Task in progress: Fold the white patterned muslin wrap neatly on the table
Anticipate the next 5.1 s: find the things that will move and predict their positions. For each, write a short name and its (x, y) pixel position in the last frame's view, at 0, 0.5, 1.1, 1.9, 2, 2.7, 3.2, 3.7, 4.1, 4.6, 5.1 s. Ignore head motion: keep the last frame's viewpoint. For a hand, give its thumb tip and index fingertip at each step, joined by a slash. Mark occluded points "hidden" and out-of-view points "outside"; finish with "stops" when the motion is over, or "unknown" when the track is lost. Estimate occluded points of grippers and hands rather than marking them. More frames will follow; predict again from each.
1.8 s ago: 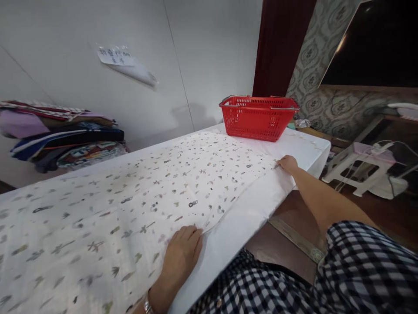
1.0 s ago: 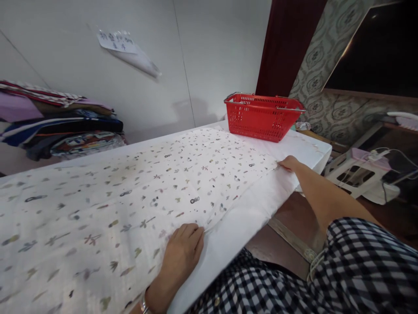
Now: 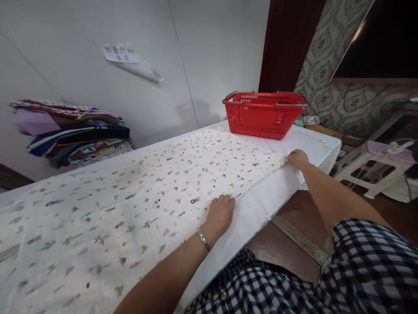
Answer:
white patterned muslin wrap: (171, 184) (171, 184) (171, 183) (171, 183) (172, 184) (165, 193) (185, 191) (185, 193) (177, 197) (167, 200) (165, 202)
left hand: (227, 207)/(232, 205) (232, 213)/(236, 212) (235, 206)/(237, 207) (236, 206)/(237, 207) (236, 206)/(237, 207) (228, 213)/(231, 213) (219, 225)/(220, 222) (195, 244)/(198, 239) (183, 256)/(185, 249) (155, 290)/(153, 286) outside

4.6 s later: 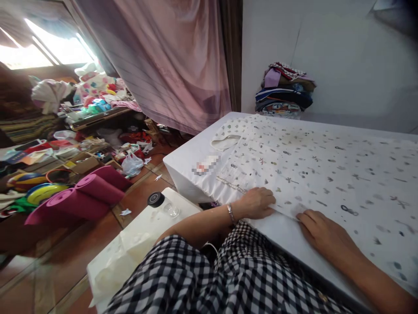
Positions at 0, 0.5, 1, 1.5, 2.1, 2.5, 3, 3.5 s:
white patterned muslin wrap: (333, 173) (329, 172) (325, 171) (321, 172) (321, 170) (329, 173) (334, 173) (333, 176)
left hand: (273, 208)/(270, 204) (238, 186)/(240, 187) (233, 184)/(233, 186) (219, 174)/(215, 176) (220, 174)/(216, 177) (220, 177)/(216, 177) (210, 174)/(212, 172) (208, 175)/(211, 172)
right hand: (305, 222)/(300, 222) (302, 223)/(295, 218) (302, 223)/(295, 218) (301, 223)/(296, 217) (301, 223)/(296, 216) (300, 222)/(293, 216) (297, 225)/(288, 220) (281, 213)/(272, 203)

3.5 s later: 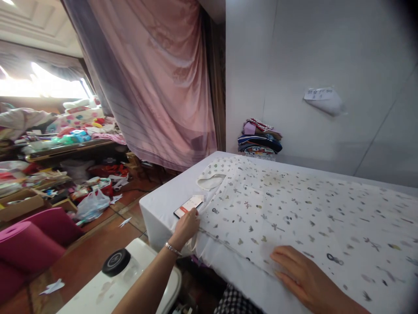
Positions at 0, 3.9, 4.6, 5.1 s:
white patterned muslin wrap: (317, 220) (299, 213) (306, 221) (310, 226)
right hand: (278, 272)/(267, 258) (343, 253)/(336, 237) unknown

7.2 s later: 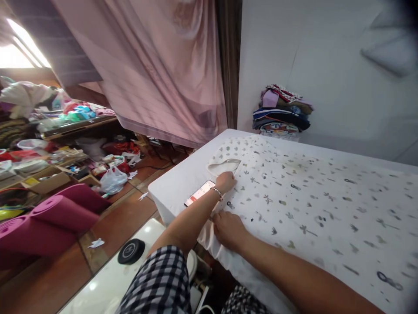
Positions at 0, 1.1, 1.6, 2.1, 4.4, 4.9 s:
white patterned muslin wrap: (333, 209) (378, 226) outside outside outside outside
right hand: (216, 224)/(215, 220) (225, 219)/(223, 215) (318, 216)/(315, 213) unknown

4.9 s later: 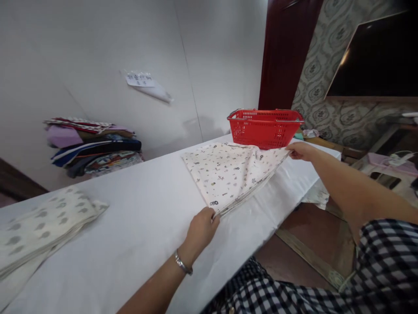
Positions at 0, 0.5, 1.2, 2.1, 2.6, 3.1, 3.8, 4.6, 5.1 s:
white patterned muslin wrap: (232, 170) (224, 168) (227, 170) (225, 171) (199, 129) (188, 170) (168, 147) (187, 186) (190, 190)
left hand: (217, 216)/(215, 223) (207, 220)/(207, 213) (210, 217)/(220, 207) (218, 228)/(213, 226) (66, 99)/(66, 109) outside (88, 180)/(89, 181) (145, 270)/(149, 273) (151, 278)/(157, 276)

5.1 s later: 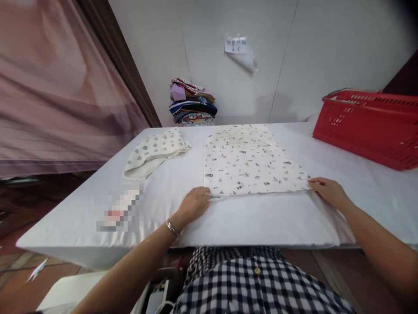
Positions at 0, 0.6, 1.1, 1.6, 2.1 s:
left hand: (207, 201)/(209, 202) (231, 197)/(232, 196) (249, 191)/(248, 190) (255, 187)/(256, 188) (259, 194)/(259, 198)
right hand: (311, 185)/(309, 185) (311, 176)/(311, 175) (310, 160)/(311, 160) (310, 157)/(311, 157) (315, 171)/(313, 171)

